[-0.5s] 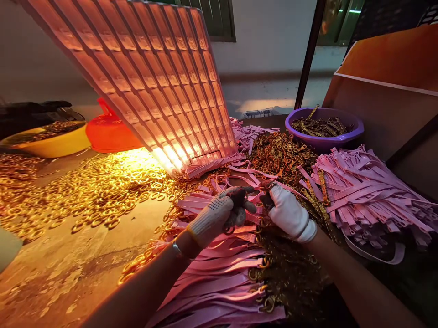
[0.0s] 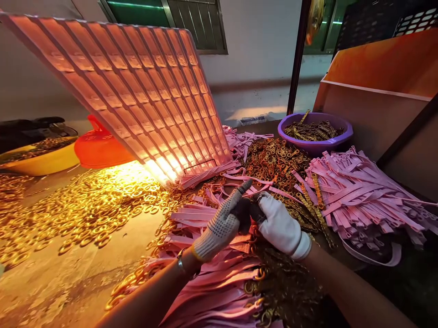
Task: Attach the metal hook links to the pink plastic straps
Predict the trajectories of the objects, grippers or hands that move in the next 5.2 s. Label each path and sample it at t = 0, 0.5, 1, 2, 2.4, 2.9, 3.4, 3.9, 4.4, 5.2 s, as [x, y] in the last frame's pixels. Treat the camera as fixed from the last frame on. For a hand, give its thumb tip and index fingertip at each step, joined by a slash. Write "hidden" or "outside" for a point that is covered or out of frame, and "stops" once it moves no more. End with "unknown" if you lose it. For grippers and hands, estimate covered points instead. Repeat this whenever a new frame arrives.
gold metal chain link: [255, 200] [249, 205] [281, 183] [255, 203] [252, 212] [246, 215] [252, 216] [254, 217] [278, 226] hidden
gold metal chain link: hidden hidden hidden hidden hidden hidden hidden hidden [293, 198] [262, 192]
pink plastic strap: hidden hidden hidden [220, 227] [218, 234] [216, 233] [218, 229] [231, 208] [228, 217] hidden
gold metal snap hook: hidden hidden [267, 178] [252, 206] [249, 213] [244, 217] [249, 219] hidden hidden hidden
left hand: [251, 208]/[250, 184] [247, 192]/[249, 187] [274, 182]/[271, 181] [260, 212]/[249, 219] [251, 213]/[247, 224] [246, 219]/[247, 223] [250, 218]/[250, 227] [219, 201]/[214, 206] [227, 190]/[230, 187] [249, 196]/[246, 181]
right hand: [253, 211]/[247, 209] [248, 214]/[249, 215] [283, 183]/[280, 187] [263, 210]/[258, 208] [258, 221]/[258, 213] [250, 223]/[254, 218] [256, 220]/[258, 217] [255, 224]/[257, 220] [288, 205]/[293, 203] [264, 214]/[252, 198]

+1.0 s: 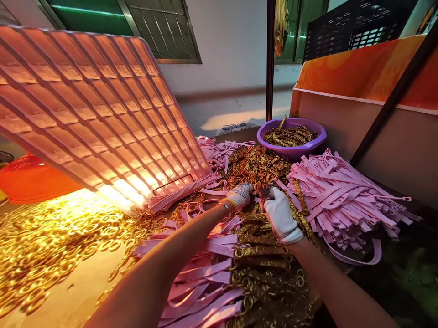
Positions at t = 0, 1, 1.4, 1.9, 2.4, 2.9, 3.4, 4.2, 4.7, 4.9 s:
gold metal chain link: [262, 194] [235, 222] [232, 232] [227, 236] [232, 237] [236, 236] [265, 240] hidden hidden hidden
gold metal chain link: hidden hidden hidden hidden hidden hidden [278, 207] [242, 208] [242, 211] [242, 216]
pink plastic strap: hidden [192, 260] [189, 268] [189, 267] [190, 262] [206, 232] [203, 243] hidden hidden hidden
gold metal snap hook: [250, 189] [230, 226] [227, 235] [223, 240] [228, 241] hidden hidden hidden hidden hidden
left hand: [258, 192]/[255, 191] [238, 234]/[228, 243] [229, 236]/[226, 249] [224, 242]/[226, 247] [228, 241]/[229, 251] [191, 227]/[185, 234] [201, 211]/[204, 208] [227, 214]/[224, 197] [237, 220]/[240, 204] [237, 229]/[236, 215]
right hand: [264, 195]/[261, 200] [243, 229]/[238, 226] [238, 242]/[239, 233] [230, 245]/[235, 238] [236, 241]/[240, 236] [236, 246]/[239, 240] [274, 214]/[278, 212] [245, 232]/[230, 217] [229, 226]/[234, 212] [224, 237]/[231, 221]

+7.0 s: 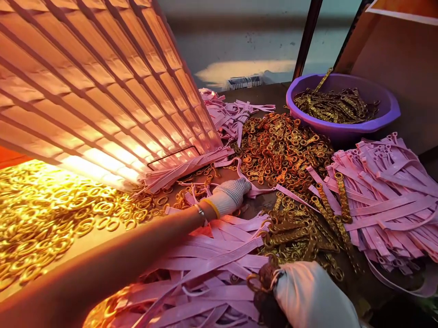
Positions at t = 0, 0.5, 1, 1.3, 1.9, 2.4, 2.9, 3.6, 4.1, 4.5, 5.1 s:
gold metal chain link: [268, 275] [264, 256] [269, 229] [262, 237] [265, 235] [259, 245] [288, 232] hidden hidden hidden hidden
gold metal chain link: hidden hidden hidden hidden hidden hidden hidden [311, 208] [293, 240] [278, 284] [267, 296]
pink plastic strap: hidden hidden [226, 255] [216, 272] [223, 274] [215, 280] [218, 258] hidden hidden hidden hidden
right hand: [266, 277]/[272, 297] [278, 298]/[271, 284] [281, 256]/[270, 246] [275, 254]/[271, 254] [277, 268]/[272, 256] [270, 261]/[272, 255] unknown

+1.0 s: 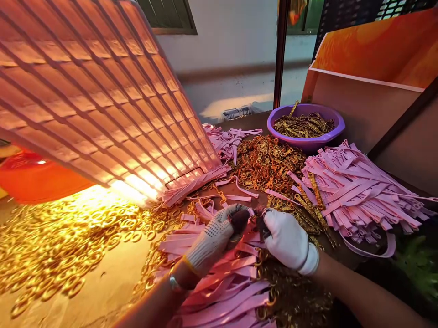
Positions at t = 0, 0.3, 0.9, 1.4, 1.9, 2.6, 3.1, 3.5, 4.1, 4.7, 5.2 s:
gold metal chain link: [259, 215] [255, 223] [257, 222] [254, 230] [274, 218] hidden hidden hidden hidden hidden hidden
gold metal chain link: hidden hidden hidden hidden hidden [296, 203] [272, 215] [264, 244] [258, 253] [248, 233] [265, 195]
pink plastic strap: [229, 237] [223, 251] [228, 253] [223, 260] [224, 242] hidden hidden hidden hidden hidden hidden
left hand: [251, 214]/[244, 225] [249, 227]/[245, 238] [249, 233]/[248, 243] [244, 235]/[247, 238] [239, 271]/[246, 265] [243, 263]/[242, 267] [243, 249]/[247, 254] [252, 251]/[250, 264] [253, 251]/[251, 256] [251, 234]/[240, 240] [256, 199]/[253, 203]
right hand: [267, 230]/[260, 226] [263, 229]/[262, 234] [265, 238]/[262, 234] [262, 238]/[264, 236] unknown

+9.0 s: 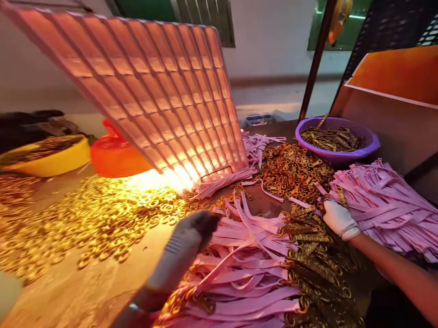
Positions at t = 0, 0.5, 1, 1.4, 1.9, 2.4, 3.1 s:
gold metal chain link: [324, 202] [291, 219] [295, 218] [302, 213] [296, 224] [296, 225] [298, 227]
left hand: [227, 218]/[220, 232] [276, 245]/[264, 256] [290, 215]/[283, 221] unknown
right hand: [330, 212]/[323, 212] [293, 237]/[282, 225] unknown

